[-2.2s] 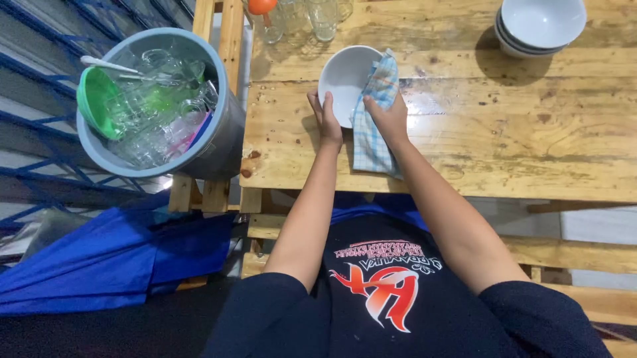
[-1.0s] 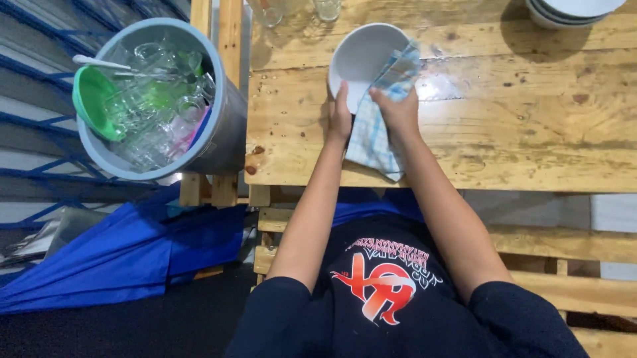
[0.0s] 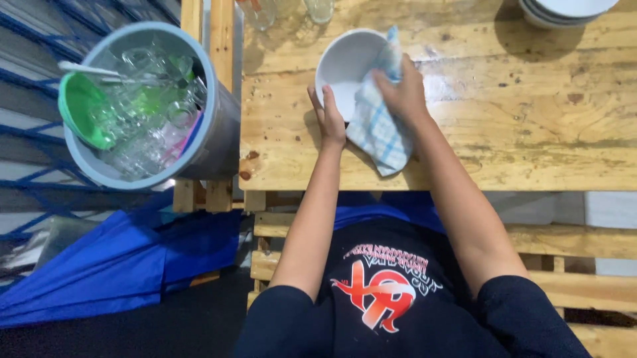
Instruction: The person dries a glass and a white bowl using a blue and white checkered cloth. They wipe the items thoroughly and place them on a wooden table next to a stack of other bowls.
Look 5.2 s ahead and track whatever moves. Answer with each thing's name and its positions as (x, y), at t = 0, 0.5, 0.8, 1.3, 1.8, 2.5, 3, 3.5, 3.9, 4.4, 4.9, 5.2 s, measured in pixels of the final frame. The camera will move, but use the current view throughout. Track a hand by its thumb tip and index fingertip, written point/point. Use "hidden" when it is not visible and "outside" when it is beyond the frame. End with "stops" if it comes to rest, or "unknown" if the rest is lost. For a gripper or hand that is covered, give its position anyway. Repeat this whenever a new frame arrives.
white bowl: (355, 75) (351, 70) (359, 62) (342, 75) (345, 87) (367, 62) (358, 61) (371, 56) (369, 61) (370, 67) (348, 76) (336, 83)
blue and white checkered cloth: (381, 109) (386, 105) (371, 119) (359, 124) (375, 123) (379, 102) (376, 101) (380, 100) (388, 101) (384, 113) (387, 111) (415, 98)
left hand: (324, 89)/(309, 88) (319, 88)/(316, 78) (330, 84)/(316, 82) (313, 87)/(308, 80) (316, 83)/(318, 76) (335, 75)/(325, 72) (324, 67)/(325, 65) (339, 54)/(339, 45) (346, 48)/(351, 35) (325, 73)/(332, 51) (316, 77)/(309, 70) (324, 79)/(320, 73)
right hand: (379, 69)/(388, 62) (409, 50)/(395, 64) (365, 82)/(383, 64) (357, 91)/(376, 71) (379, 82)/(384, 66) (383, 65)/(395, 59) (382, 65)/(392, 59) (392, 62)/(400, 59) (394, 65)/(402, 63) (383, 78)/(388, 71) (380, 73)/(383, 77) (445, 54)/(419, 43)

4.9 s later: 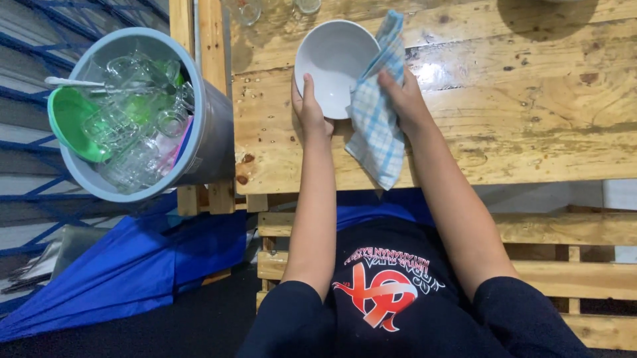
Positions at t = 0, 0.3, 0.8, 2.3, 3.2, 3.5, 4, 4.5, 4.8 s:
white bowl: (337, 69) (325, 77) (336, 91) (349, 85) (348, 81) (338, 76) (336, 73) (346, 68) (336, 63)
blue and white checkered cloth: (378, 104) (408, 87) (374, 101) (389, 118) (386, 114) (388, 115) (386, 117) (382, 118) (383, 122)
left hand: (304, 72)/(296, 65) (312, 74)/(309, 67) (317, 69)/(314, 66) (321, 75)/(321, 73) (312, 82)/(312, 82) (302, 82)/(302, 80) (302, 81)/(301, 77) (311, 79)/(310, 79) (304, 80)/(295, 73)
right hand: (368, 65)/(373, 68) (436, 39)/(409, 28) (383, 84)/(360, 63) (377, 82)/(378, 64) (378, 77)/(385, 85) (369, 78)/(379, 73) (372, 75)/(380, 79) (374, 73)/(383, 57) (361, 89)/(381, 53)

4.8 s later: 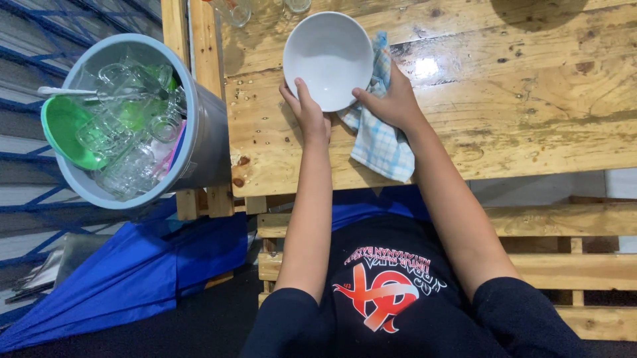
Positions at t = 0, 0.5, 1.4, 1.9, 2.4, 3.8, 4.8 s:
white bowl: (328, 62) (323, 58) (348, 78) (320, 67) (320, 65) outside outside
blue and white checkered cloth: (379, 119) (384, 111) (390, 108) (389, 106) (388, 110) (385, 100) (385, 100)
left hand: (297, 80)/(288, 73) (294, 82)/(284, 76) (316, 77)/(305, 71) (291, 84)/(284, 82) (292, 80)/(281, 79) outside outside
right hand: (354, 87)/(373, 50) (379, 63)/(379, 62) (375, 80)/(387, 42) (386, 58)/(386, 57) (372, 52)/(383, 20) outside outside

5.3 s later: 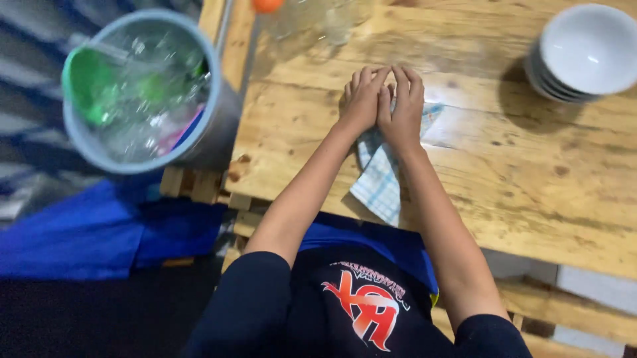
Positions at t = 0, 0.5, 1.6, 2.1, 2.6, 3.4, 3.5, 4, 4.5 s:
blue and white checkered cloth: (383, 164) (383, 164) (383, 164) (383, 164) (383, 164) (328, 173) (349, 155) (415, 91) (346, 112)
clear glass mug: hidden hidden (135, 134) (134, 125) (131, 119) (272, 99) (292, 97) (351, 111) (338, 126)
left hand: (391, 87)/(393, 72) (232, 121)/(235, 104) unknown
right hand: (386, 88)/(394, 66) (277, 111)/(275, 88) (160, 141)/(123, 111) (153, 132)/(118, 97) (150, 132)/(127, 82) (333, 136)/(333, 119) (365, 118)/(367, 105) (441, 63)/(468, 41) (343, 155)/(353, 115)

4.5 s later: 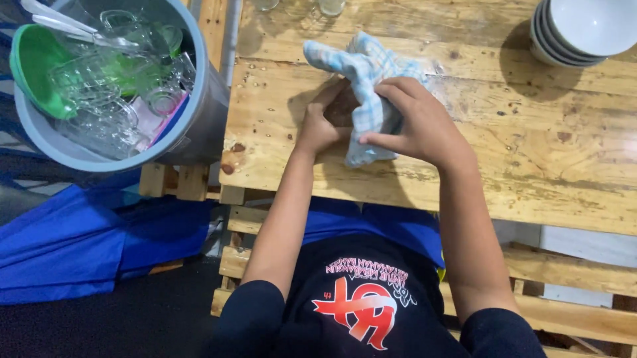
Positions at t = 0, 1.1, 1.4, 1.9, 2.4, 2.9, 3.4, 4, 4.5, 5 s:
blue and white checkered cloth: (368, 89) (384, 93) (380, 96) (388, 93) (401, 100) (402, 121) (398, 112) (394, 112) (389, 109) (380, 107)
clear glass mug: (350, 107) (359, 105) (360, 105) (365, 106) (367, 106) (366, 110) (369, 109) stops
left hand: (368, 124)/(349, 77) (358, 125)/(355, 81) (359, 127)/(352, 84) (365, 134)/(361, 88) (365, 134)/(361, 83) (361, 143)/(362, 86) (361, 136)/(354, 78) (363, 141)/(363, 91) stops
right hand: (364, 138)/(375, 94) (407, 105)/(390, 86) (387, 128)/(386, 84) (406, 93)/(376, 63) (400, 102)/(404, 96) (404, 115)/(411, 113) (402, 159)/(407, 84) (402, 113)/(407, 114) (414, 130)/(401, 92) (400, 108)/(398, 115)

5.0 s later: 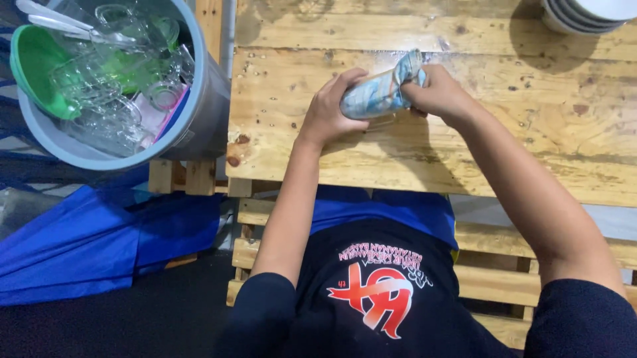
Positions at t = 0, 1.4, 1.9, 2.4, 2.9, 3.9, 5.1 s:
blue and white checkered cloth: (384, 89) (381, 98) (374, 104) (386, 96) (385, 74) (366, 79) (363, 86)
clear glass mug: (375, 95) (372, 98) (371, 104) (379, 96) (380, 73) (361, 73) (357, 75)
left hand: (367, 122)/(365, 73) (377, 125)/(362, 60) (370, 128)/(370, 85) (372, 119)/(379, 69) (383, 105)/(352, 21) (366, 79)/(363, 48) (364, 80)/(355, 48)
right hand: (405, 89)/(403, 97) (407, 104)/(404, 86) (399, 114)/(400, 85) (406, 96)/(396, 94) (413, 76)/(404, 89) (388, 95)/(378, 78) (374, 108)/(378, 109)

